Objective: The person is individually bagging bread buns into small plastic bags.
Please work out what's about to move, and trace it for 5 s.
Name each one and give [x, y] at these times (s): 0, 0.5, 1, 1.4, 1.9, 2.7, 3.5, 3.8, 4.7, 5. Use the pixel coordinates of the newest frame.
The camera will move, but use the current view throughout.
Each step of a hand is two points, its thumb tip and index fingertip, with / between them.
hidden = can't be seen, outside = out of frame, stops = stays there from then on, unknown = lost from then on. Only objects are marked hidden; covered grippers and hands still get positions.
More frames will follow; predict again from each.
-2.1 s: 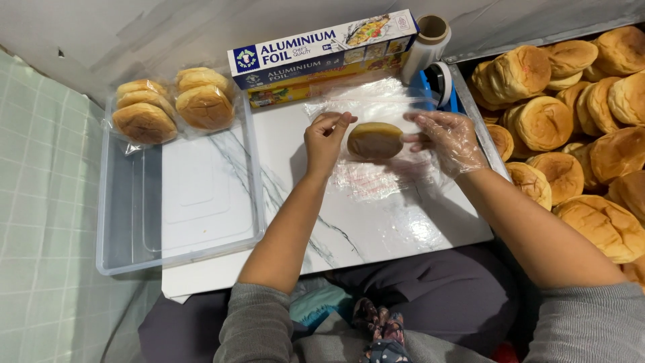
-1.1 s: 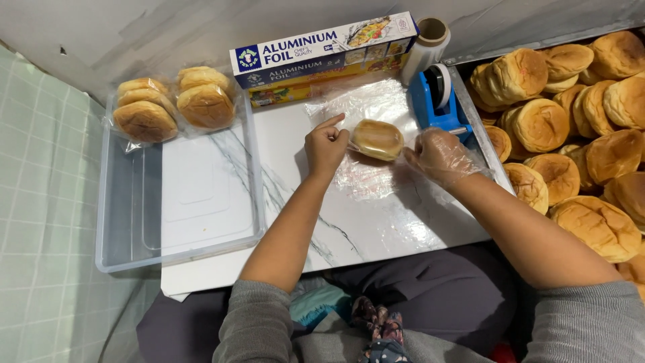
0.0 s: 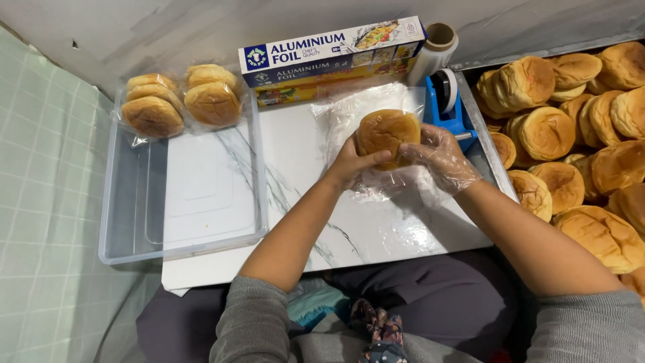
bread bun in clear plastic bag: [388, 139] [389, 130] [307, 129] [153, 133] [157, 129] [146, 129] [151, 122] [149, 124] [159, 131] [159, 131]
left hand: [394, 157]/[382, 126] [388, 144]/[381, 128] [295, 153]/[285, 118] [127, 159]/[136, 138] [132, 147]/[138, 125] [155, 142]/[73, 116] [182, 142]/[111, 124] [177, 135]/[104, 128] [378, 159]/[382, 125] [381, 190]/[387, 148]
right hand: [398, 147]/[402, 131] [397, 155]/[394, 151] [383, 164]/[374, 159] [378, 164]/[371, 163] [376, 162]/[369, 164] [378, 161]/[372, 161] [383, 157]/[378, 152] [389, 153]/[386, 138] [393, 170]/[385, 152] [395, 164]/[390, 155]

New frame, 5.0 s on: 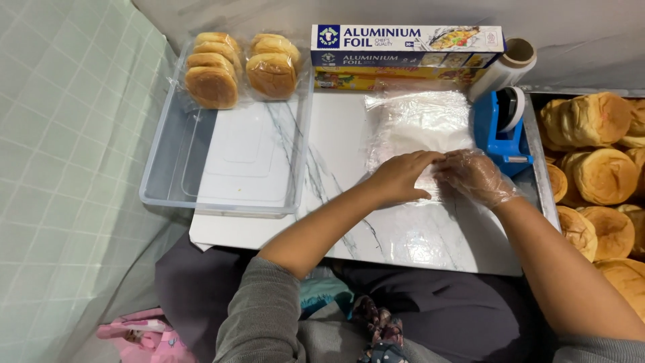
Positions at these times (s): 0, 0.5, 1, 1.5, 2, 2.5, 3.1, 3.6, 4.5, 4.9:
small clear plastic bag: [418, 149] [421, 148] [421, 146] [423, 146] [420, 148] [428, 145] [441, 150] stops
left hand: [423, 199]/[441, 158] [420, 172]/[428, 164] [419, 162]/[423, 147] [412, 158]/[428, 151] [419, 158]/[431, 159] [417, 160]/[432, 155] [408, 165]/[435, 148] [409, 164]/[439, 150] stops
right hand: [443, 176]/[441, 165] [440, 167]/[442, 167] [449, 165]/[449, 162] [456, 160]/[457, 155] [469, 159]/[468, 155] [465, 164]/[473, 150] outside outside outside outside

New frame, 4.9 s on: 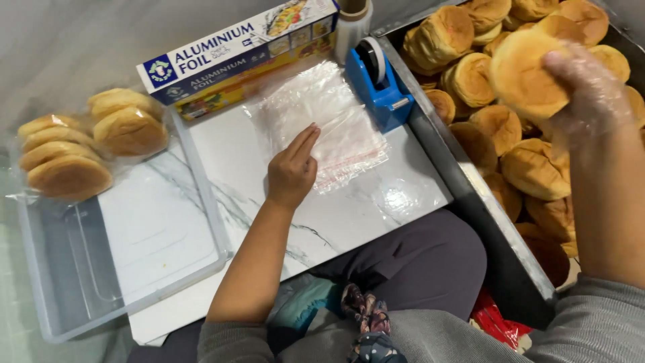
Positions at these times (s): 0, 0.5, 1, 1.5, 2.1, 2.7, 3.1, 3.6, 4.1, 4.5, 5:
round golden bread bun: [532, 74] [345, 150] [330, 137] [327, 128] [321, 129] [316, 139] [320, 139] [334, 137] [322, 134] [321, 133] [319, 143]
small clear plastic bag: [321, 125] [299, 117] [301, 123] [297, 122] [298, 130] [303, 140] [311, 143] [333, 144] [327, 140] [326, 142] [325, 148]
left hand: [303, 157]/[315, 130] [295, 153]/[309, 130] [302, 153]/[318, 131] [313, 159]/[333, 139] [338, 180]/[339, 146] [343, 186]/[322, 134] [325, 162]/[296, 133] [294, 153]/[297, 128] [298, 155]/[293, 136] [299, 150]/[282, 123] [313, 163]/[291, 127]
right hand: [557, 65]/[554, 46] [345, 136]/[334, 125] [338, 142]/[336, 125] [332, 136]/[334, 115] [334, 132]/[332, 118] [329, 129]/[324, 129] [324, 146]/[327, 128] [355, 111]/[347, 105] [351, 131]/[343, 107] [343, 137]/[339, 112] [342, 148]/[332, 128]

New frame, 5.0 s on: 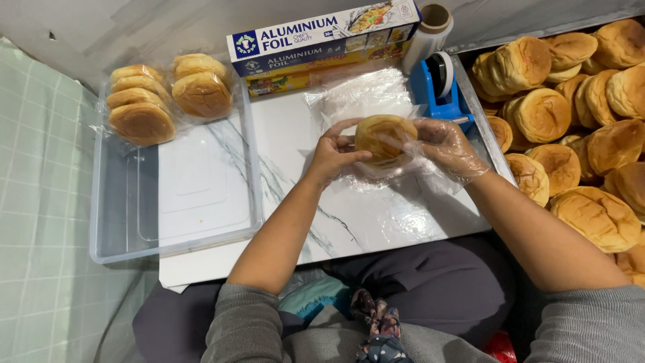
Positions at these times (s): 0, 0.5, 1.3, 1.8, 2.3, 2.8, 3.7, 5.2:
round golden bread bun: [386, 140] [384, 145] [395, 140] [400, 134] [400, 125] [394, 141] [379, 148] [366, 132]
small clear plastic bag: [388, 147] [387, 150] [395, 145] [403, 141] [406, 139] [401, 146] [394, 150] [388, 127]
left hand: [374, 158]/[361, 118] [376, 163]/[352, 106] [362, 147]/[356, 107] [382, 159]/[369, 116] [393, 181]/[387, 154] [377, 162]/[374, 129] [377, 163]/[375, 147] [356, 141]/[363, 126]
right hand: [409, 150]/[404, 128] [396, 155]/[404, 149] [399, 142]/[410, 104] [396, 138]/[403, 114] [399, 124]/[407, 112] [397, 143]/[401, 124] [398, 146]/[398, 127] [393, 148]/[393, 126]

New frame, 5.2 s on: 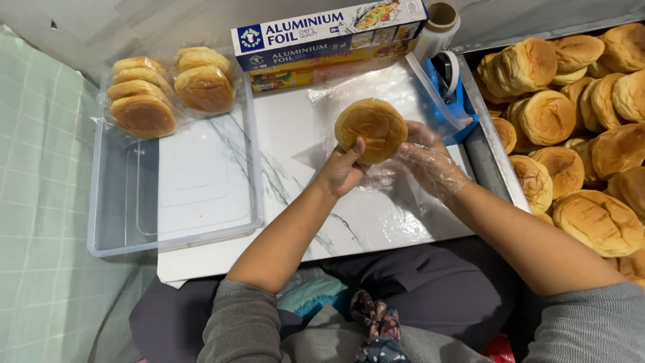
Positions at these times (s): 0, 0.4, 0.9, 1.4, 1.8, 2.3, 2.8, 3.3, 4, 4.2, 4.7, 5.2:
round golden bread bun: [371, 131] [374, 142] [377, 150] [377, 157] [376, 137] [374, 109] [371, 133] [377, 135] [405, 113] [391, 130] [381, 149] [386, 166]
small clear plastic bag: [393, 126] [387, 138] [383, 145] [383, 145] [382, 131] [378, 110] [379, 134] [377, 136] [405, 113] [392, 132] [382, 153] [386, 168]
left hand: [360, 140]/[367, 125] [349, 130]/[360, 125] [365, 134]/[369, 131] [356, 125]/[357, 124] [354, 115]/[354, 120] [342, 107]/[344, 112] [346, 131]/[340, 143] [350, 138]/[343, 147] [371, 130]/[347, 100] [385, 154]/[366, 112] [381, 162]/[379, 142] [380, 181]/[388, 151]
right hand: [397, 147]/[398, 125] [412, 136]/[414, 127] [412, 135]/[413, 129] [419, 132]/[422, 126] [430, 117]/[435, 115] [425, 115]/[433, 119] [421, 135]/[419, 143] [404, 143]/[408, 139] [414, 125]/[418, 110] [407, 139]/[410, 127] [410, 140]/[418, 127] [408, 143]/[410, 143]

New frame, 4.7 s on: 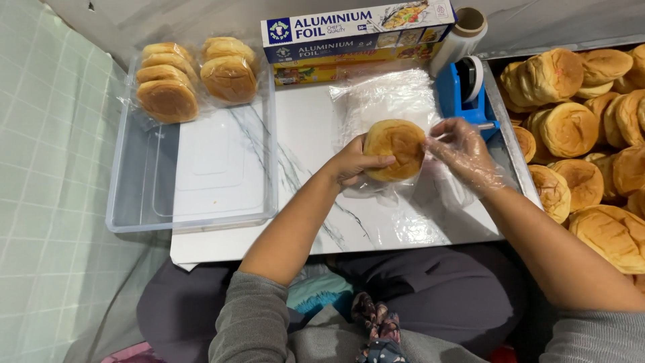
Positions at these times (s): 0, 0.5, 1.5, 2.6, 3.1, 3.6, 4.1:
round golden bread bun: [394, 150] [398, 168] [222, 75] [232, 91] [227, 91] [213, 83] [218, 87]
small clear plastic bag: [395, 154] [398, 170] [222, 81] [232, 92] [228, 93] [213, 85] [219, 89]
left hand: [393, 163]/[392, 143] [392, 182]/[401, 153] [198, 89]/[221, 68] [206, 90]/[197, 55] [220, 97]/[207, 74] [217, 106]/[213, 93] [234, 117]/[222, 94]
right hand: [425, 144]/[433, 131] [422, 147]/[425, 146] [442, 131]/[441, 132] [451, 118]/[454, 108] [510, 145]/[517, 151] [504, 122]/[508, 129] [504, 141]/[507, 144]

